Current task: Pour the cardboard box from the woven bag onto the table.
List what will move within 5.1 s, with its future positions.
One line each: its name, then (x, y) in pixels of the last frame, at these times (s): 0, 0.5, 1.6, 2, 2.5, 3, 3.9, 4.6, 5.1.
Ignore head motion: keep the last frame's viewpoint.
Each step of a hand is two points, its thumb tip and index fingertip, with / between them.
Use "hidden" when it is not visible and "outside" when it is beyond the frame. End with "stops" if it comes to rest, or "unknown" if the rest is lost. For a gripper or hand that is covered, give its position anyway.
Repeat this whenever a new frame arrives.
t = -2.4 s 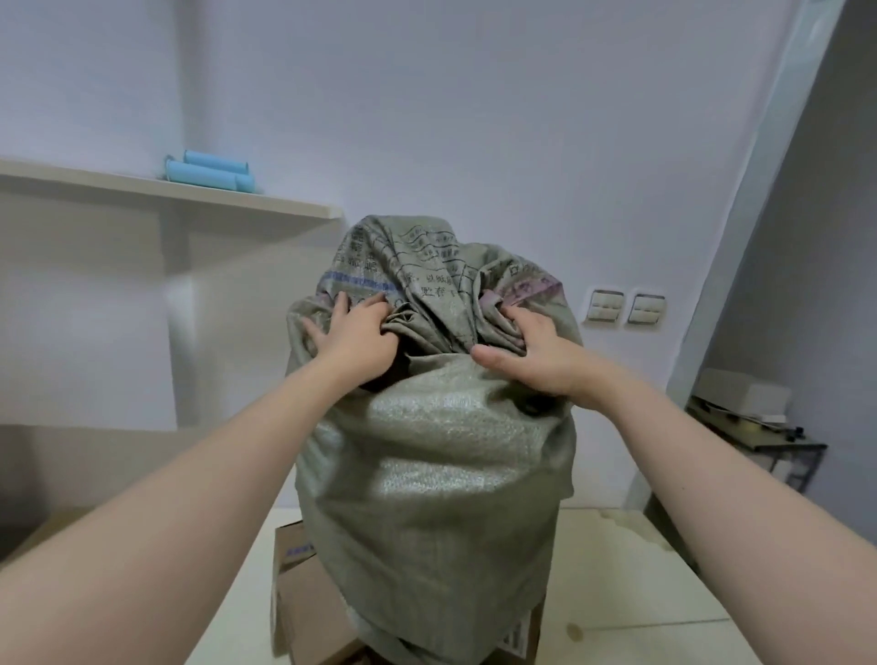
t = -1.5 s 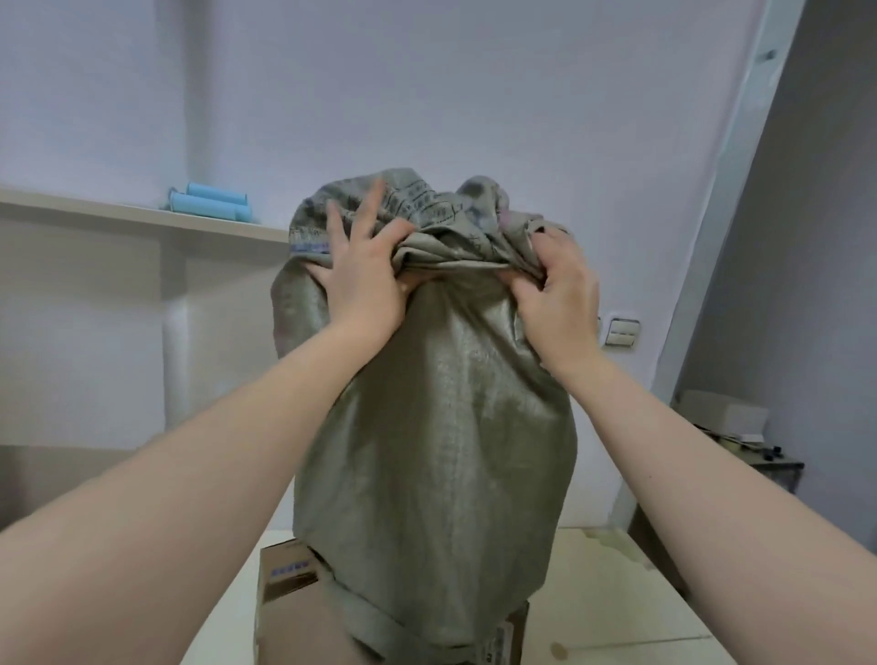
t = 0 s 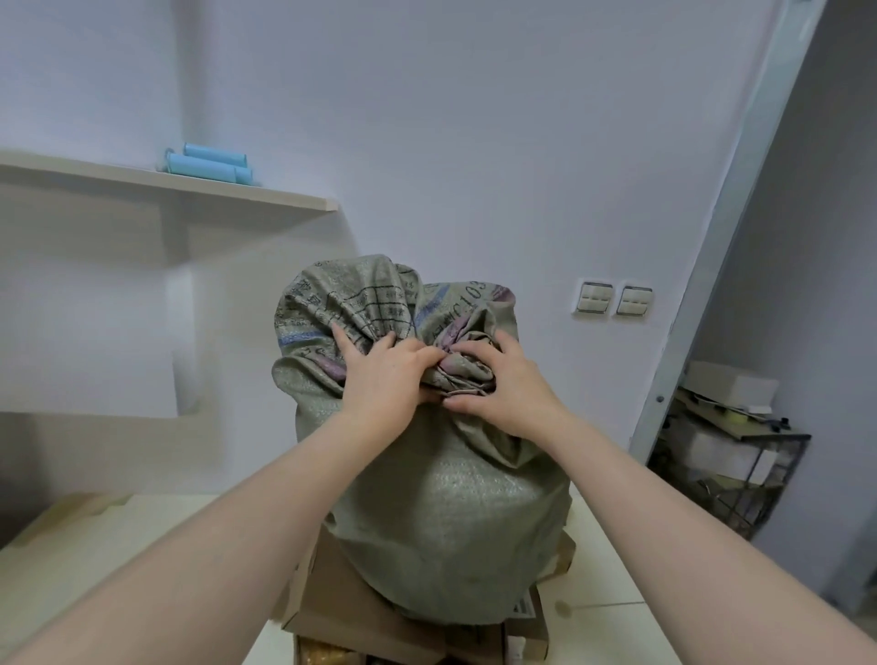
green woven bag: (432, 446) (425, 441) (440, 418) (436, 412) (458, 458) (457, 445) (445, 444) (457, 450) (429, 444)
left hand: (441, 380)/(446, 343) (369, 347)/(381, 317) (422, 306)/(420, 310) (439, 267)/(428, 259) (443, 345)/(426, 290) (399, 315)/(420, 298) (461, 359)/(403, 272) (440, 358)/(417, 336) (395, 350)/(386, 329)
right hand: (441, 401)/(449, 343) (455, 360)/(463, 330) (439, 327)/(447, 295) (474, 276)/(481, 256) (471, 325)/(473, 308) (479, 315)/(477, 293) (454, 345)/(452, 318) (463, 360)/(501, 327) (434, 350)/(432, 308)

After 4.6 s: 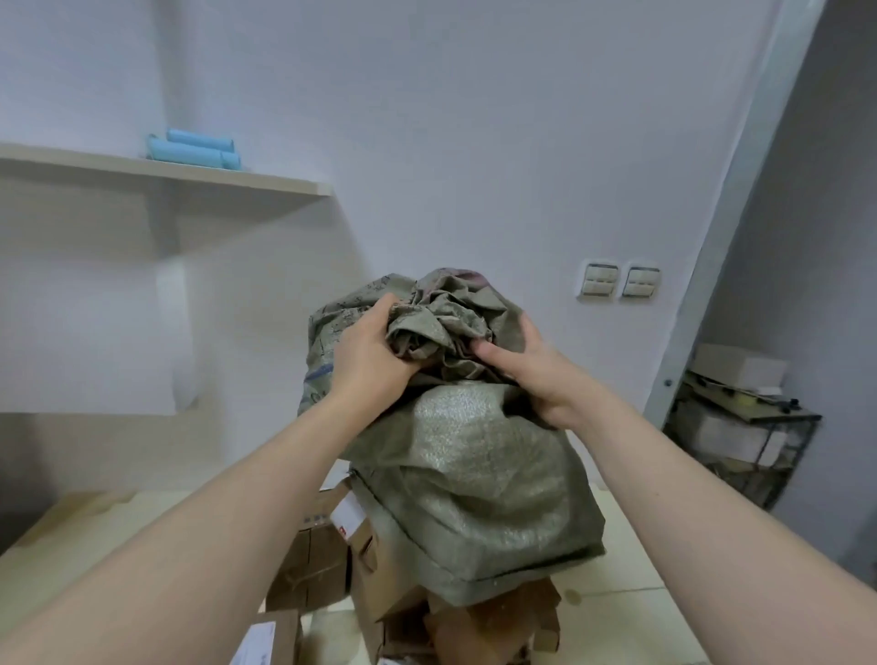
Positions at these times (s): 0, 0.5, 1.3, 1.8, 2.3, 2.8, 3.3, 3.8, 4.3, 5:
green woven bag: (459, 439) (430, 433) (434, 437) (383, 435) (383, 449) (383, 422) (367, 434) (379, 458) (387, 436) (372, 389)
left hand: (439, 344)/(414, 322) (392, 336)/(382, 314) (444, 395)/(405, 306) (318, 343)/(339, 288) (323, 382)/(319, 341) (332, 316)/(311, 275) (415, 337)/(348, 270) (415, 378)/(355, 275) (330, 328)/(300, 308) (295, 272)/(307, 271)
right hand: (463, 345)/(503, 310) (433, 336)/(430, 292) (443, 282)/(407, 328) (463, 347)/(510, 310) (427, 385)/(466, 326) (459, 286)/(453, 293) (427, 277)/(422, 289) (359, 350)/(432, 301) (421, 329)/(442, 308) (428, 282)/(444, 262)

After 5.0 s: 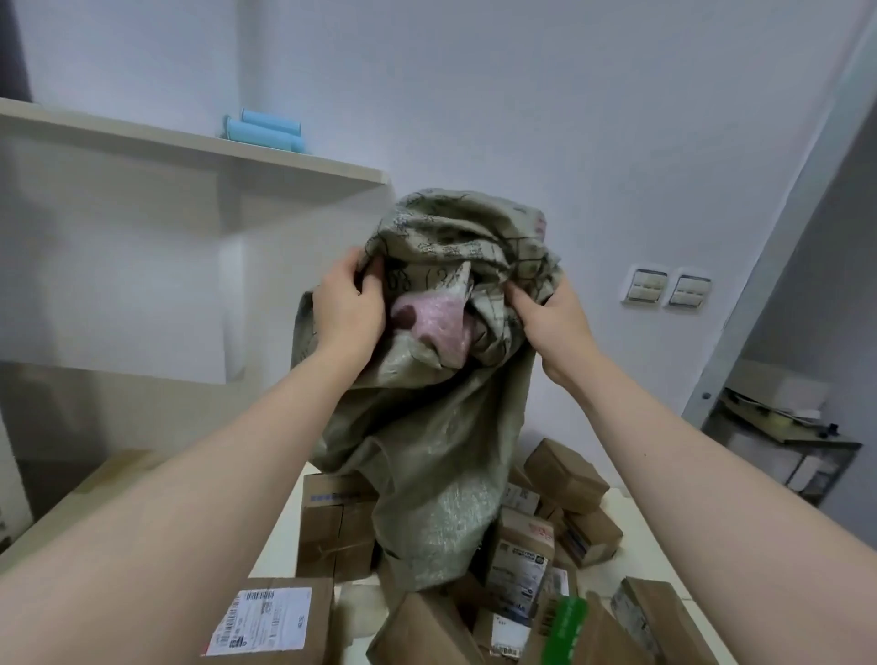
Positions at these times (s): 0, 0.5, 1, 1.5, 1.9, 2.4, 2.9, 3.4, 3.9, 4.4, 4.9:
green woven bag: (432, 377) (445, 414) (441, 437) (459, 360) (462, 374) (446, 440) (411, 407) (430, 412) (435, 438) (393, 383) (365, 360)
left hand: (369, 259)/(378, 259) (489, 320)/(451, 257) (501, 382)/(460, 299) (463, 351)/(373, 269) (460, 300)/(361, 293) (497, 395)/(419, 327) (429, 395)/(428, 340) (515, 425)/(436, 290) (499, 429)/(438, 307) (419, 340)/(358, 278) (355, 321)/(265, 334)
right hand: (496, 277)/(510, 259) (484, 308)/(502, 290) (478, 346)/(509, 315) (518, 281)/(548, 251) (516, 305)/(540, 285) (488, 374)/(482, 371) (442, 390)/(476, 353) (496, 371)/(529, 342) (497, 373)/(470, 391) (516, 389)/(499, 445) (465, 467)/(461, 471)

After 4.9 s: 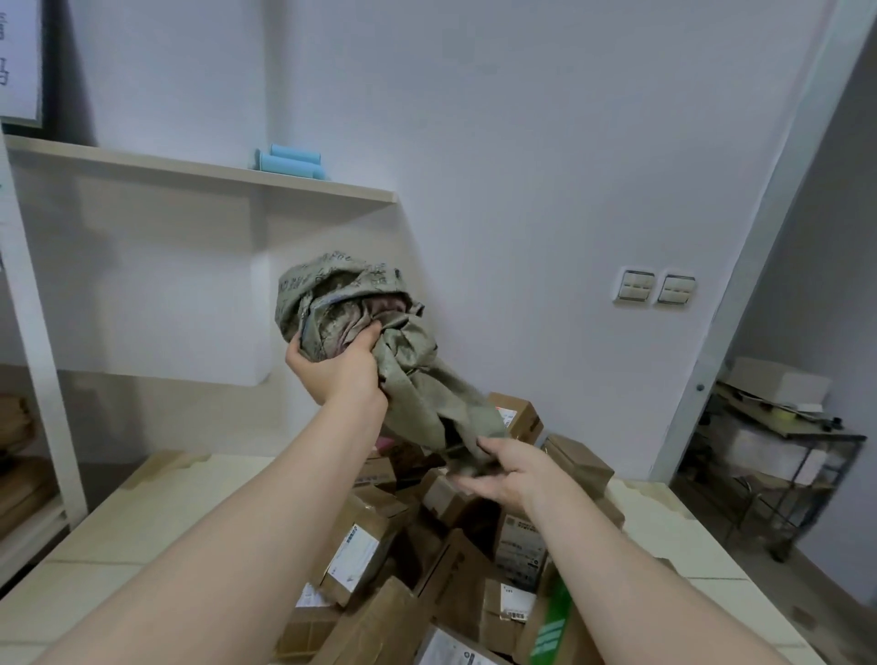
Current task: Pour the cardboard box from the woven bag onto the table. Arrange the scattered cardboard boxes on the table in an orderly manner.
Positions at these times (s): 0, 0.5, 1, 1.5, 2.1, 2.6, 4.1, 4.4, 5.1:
green woven bag: (384, 350) (396, 355) (396, 356) (389, 358) (335, 449) (233, 507) (171, 456) stops
left hand: (376, 315)/(303, 329) (384, 382)/(391, 324) (387, 458)/(437, 400) (374, 381)/(292, 363) (337, 476)/(283, 436) (213, 496)/(196, 498) (165, 480)/(161, 444) (250, 457)/(251, 466) (457, 611)/(448, 559)
right hand: (471, 440)/(468, 446) (465, 353)/(466, 343) (423, 368)/(453, 370) (433, 372)/(474, 360) (411, 405)/(450, 356) (275, 449)/(268, 468) (212, 477)/(244, 467) (260, 463)/(266, 453) (528, 609)/(566, 554)

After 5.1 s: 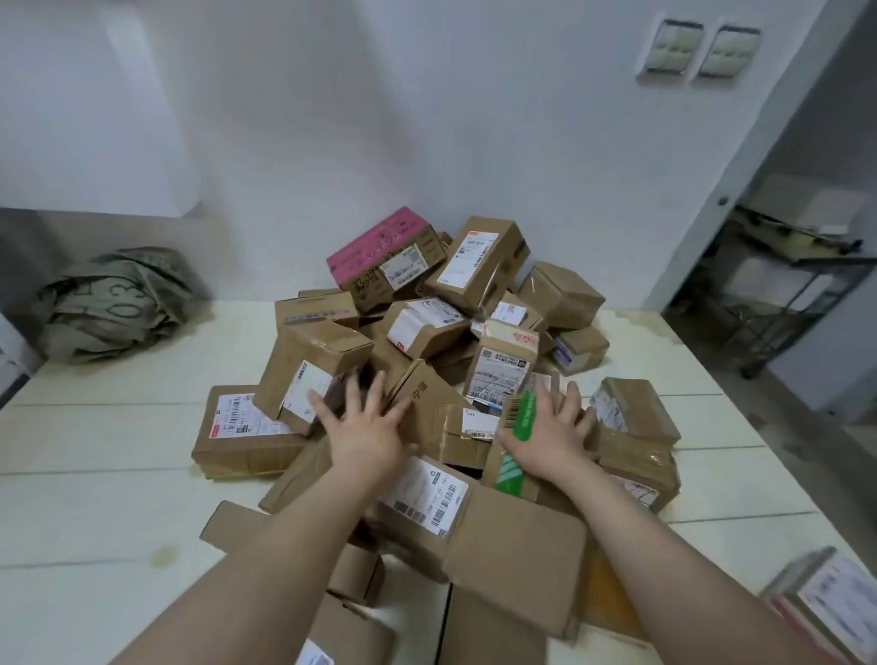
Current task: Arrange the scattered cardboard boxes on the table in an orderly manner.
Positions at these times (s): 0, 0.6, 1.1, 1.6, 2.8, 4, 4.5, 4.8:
pink-topped box: (386, 258) (386, 258) (386, 258) (356, 260) (274, 294) stops
box with green tape: (528, 446) (443, 463) (458, 447) (458, 447) (464, 457) (473, 442) (473, 442) (461, 433)
box with red-logo label: (477, 263) (477, 263) (477, 263) (461, 274) (477, 280) stops
box with handwritten number: (634, 473) (634, 473) (634, 473) (634, 473) (634, 473) (634, 473) (634, 473) (614, 460)
box with blue-printed tape: (317, 313) (286, 311) (239, 322) (191, 327) stops
clear-taped box with label: (312, 373) (312, 373) (170, 380) (142, 397) (142, 397) (142, 397) (142, 397) hidden
box with large white label: (422, 505) (422, 505) (422, 505) (422, 505) (422, 505) (345, 482) stops
flat box with 12V4A label: (336, 638) (336, 638) (336, 638) (336, 638) (336, 638) (269, 637) (179, 599) (179, 599)
plain-topped box with side label: (517, 555) (517, 555) (517, 555) (517, 555) (517, 555) (517, 555) (548, 533) (585, 534)
small narrow box with label: (466, 436) (466, 436) (466, 436) (466, 436) (341, 409) (273, 426) stops
small box with red-printed tape: (502, 366) (457, 346) (455, 341) (407, 388) stops
long clear-taped box: hidden (341, 330) (324, 346) (233, 367) stops
left hand: (419, 434)/(412, 388) (313, 356)/(319, 334) (289, 372)/(308, 337) (396, 289)/(398, 254) (356, 431)/(344, 387) outside/(275, 543) (445, 505)/(441, 442) (555, 474)/(539, 415)
right hand: (493, 429)/(539, 379) (383, 388)/(401, 362) (415, 354)/(440, 319) (419, 318)/(413, 290) (419, 444)/(408, 395) (304, 615)/(299, 512) (505, 532)/(528, 469) (604, 470)/(605, 438)

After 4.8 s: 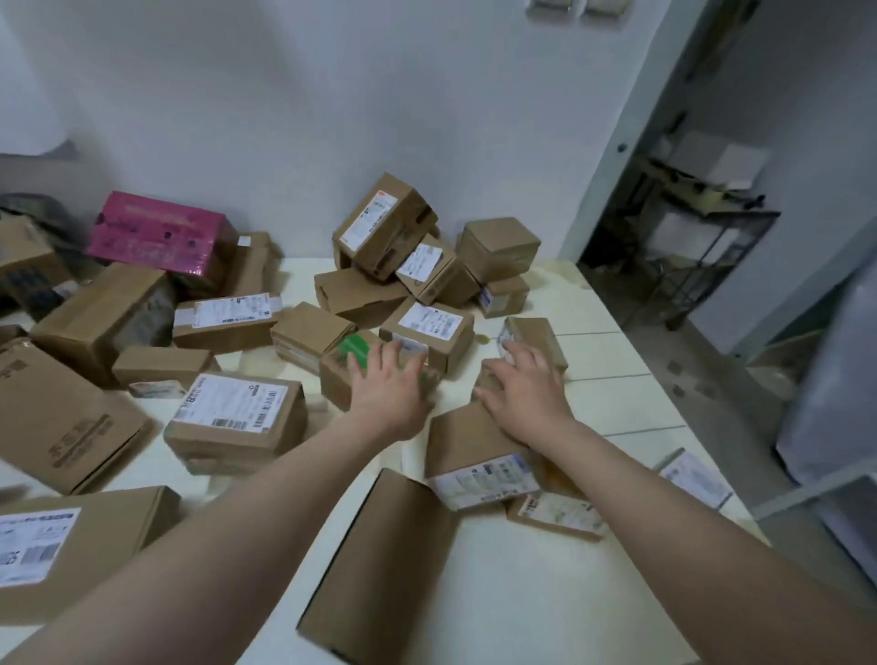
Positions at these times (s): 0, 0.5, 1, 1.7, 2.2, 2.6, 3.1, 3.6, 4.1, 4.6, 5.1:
box with green tape: (356, 367) (378, 363) (378, 363) (378, 363) (378, 363) (378, 363) (378, 363) hidden hidden hidden hidden
box with red-logo label: (384, 228) (384, 228) (390, 212) (440, 230) (457, 222) stops
small taped box with blue-marked label: (497, 248) (497, 248) (497, 248) (497, 248) (584, 287) (567, 283) (572, 275) (574, 268) (572, 258) (578, 255) (552, 250)
small box with blue tape: (502, 295) (502, 295) (502, 295) (502, 295) (502, 295) (502, 295) (502, 295) (502, 295) (505, 253) (537, 259) (513, 263)
box with VIP print: (429, 269) (429, 269) (437, 248) (503, 243) (534, 244) (531, 254) (498, 257) (489, 264) (476, 267) stops
plain-topped box with side label: (480, 455) (432, 462) (432, 462) hidden hidden hidden hidden hidden hidden hidden hidden
left hand: (433, 394)/(421, 342) (442, 306)/(408, 267) (394, 243)/(386, 201) (465, 278)/(460, 261) (546, 258)/(536, 239) (559, 284)/(537, 251) (531, 285)/(502, 245) (558, 278)/(554, 258) (518, 257)/(498, 237) (540, 267)/(538, 259) (527, 272)/(519, 258)
right hand: (474, 385)/(481, 360) (489, 317)/(487, 292) (424, 273)/(423, 254) (502, 279)/(502, 258) (588, 257)/(610, 252) (560, 268)/(588, 246) (578, 291)/(601, 291) (562, 285)/(573, 269) (564, 274)/(573, 256) (571, 276)/(576, 258) (552, 277)/(556, 253)

